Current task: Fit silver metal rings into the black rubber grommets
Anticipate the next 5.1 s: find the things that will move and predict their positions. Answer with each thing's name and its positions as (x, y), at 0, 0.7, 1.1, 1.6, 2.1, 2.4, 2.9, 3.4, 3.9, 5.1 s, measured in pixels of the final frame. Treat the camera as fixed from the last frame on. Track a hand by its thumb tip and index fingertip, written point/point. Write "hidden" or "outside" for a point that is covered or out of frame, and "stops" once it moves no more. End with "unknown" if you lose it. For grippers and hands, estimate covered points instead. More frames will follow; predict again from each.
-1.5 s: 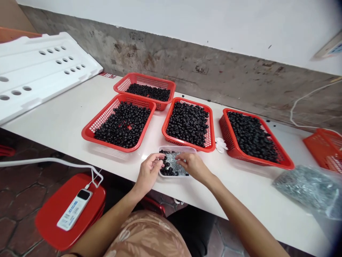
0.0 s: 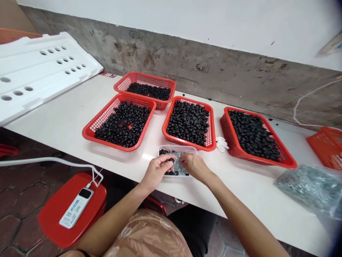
left hand: (173, 162)/(177, 157) (175, 163)/(177, 161) (178, 161)/(180, 162) (177, 160)/(179, 161) (175, 158)/(179, 159) (175, 159)/(180, 160) (177, 160)/(179, 155) (178, 157)/(182, 159) (178, 156)/(178, 161) (174, 162)/(181, 149)
right hand: (183, 163)/(180, 164) (181, 158)/(182, 161) (183, 156)/(184, 160) (182, 156)/(181, 155) (181, 159)/(181, 156) (182, 159)/(184, 154) (184, 159)/(188, 153) (184, 156)/(181, 163) (187, 157)/(185, 156) (181, 162)/(181, 170)

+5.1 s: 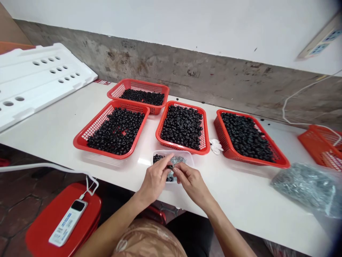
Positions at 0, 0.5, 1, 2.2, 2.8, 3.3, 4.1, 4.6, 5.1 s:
black rubber grommet: hidden hidden hidden hidden (168, 169) (169, 171) (171, 178) (171, 181) (170, 177)
left hand: (168, 168)/(174, 155) (165, 168)/(167, 162) (158, 164)/(158, 160) (164, 178)/(166, 177) (168, 169)/(170, 173) (169, 170)/(172, 173) (172, 177)/(173, 182) (173, 180)/(175, 183) (172, 181)/(172, 169)
right hand: (174, 168)/(174, 176) (174, 163)/(173, 175) (174, 164)/(168, 167) (167, 159)/(166, 158) (172, 168)/(168, 167) (173, 170)/(168, 169) (173, 180)/(166, 174) (175, 181)/(167, 176) (179, 177)/(172, 175)

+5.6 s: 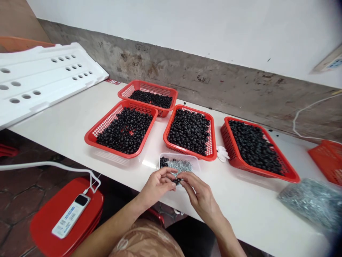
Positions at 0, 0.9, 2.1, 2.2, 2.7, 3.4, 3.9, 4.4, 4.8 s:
left hand: (177, 185)/(178, 172) (182, 181)/(182, 177) (182, 182)/(183, 187) (182, 182)/(183, 186) (180, 184)/(182, 187) (179, 184)/(181, 188) (178, 180)/(179, 183) (178, 181)/(180, 187) (180, 185)/(184, 189)
right hand: (183, 182)/(177, 178) (180, 185)/(179, 174) (176, 187)/(176, 174) (175, 187)/(175, 174) (176, 184)/(176, 173) (183, 185)/(177, 176) (174, 186)/(174, 172) (175, 182)/(176, 176) (175, 187)/(174, 184)

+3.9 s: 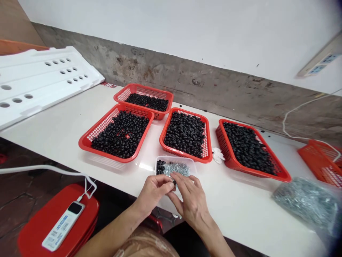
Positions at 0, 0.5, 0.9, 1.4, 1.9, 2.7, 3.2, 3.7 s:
black rubber grommet: (174, 183) (175, 184) (175, 186) (177, 188) (178, 192) (178, 192) (176, 188) (177, 188)
left hand: (174, 184)/(175, 187) (175, 185)/(177, 191) (176, 188)/(181, 192) (175, 181)/(179, 196) (180, 194)/(183, 190) (180, 192)/(183, 194) (178, 187)/(178, 190) (178, 188)/(180, 193)
right hand: (170, 190)/(171, 175) (171, 186)/(172, 179) (172, 191)/(170, 188) (174, 189)/(172, 183) (174, 194)/(173, 183) (180, 195)/(171, 187) (172, 191)/(172, 180) (174, 190)/(173, 182)

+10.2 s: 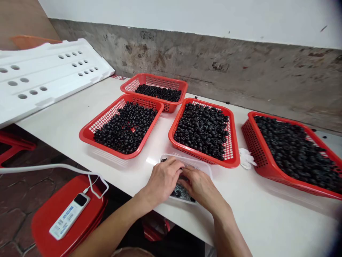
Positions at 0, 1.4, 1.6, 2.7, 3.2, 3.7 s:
left hand: (178, 169)/(184, 169) (183, 169)/(186, 168) (181, 171)/(184, 157) (181, 165)/(186, 162) stops
right hand: (182, 178)/(179, 178) (190, 167)/(186, 167) (191, 166)/(187, 165) (187, 167)/(184, 168) (183, 165)/(187, 172) (185, 168)/(188, 175)

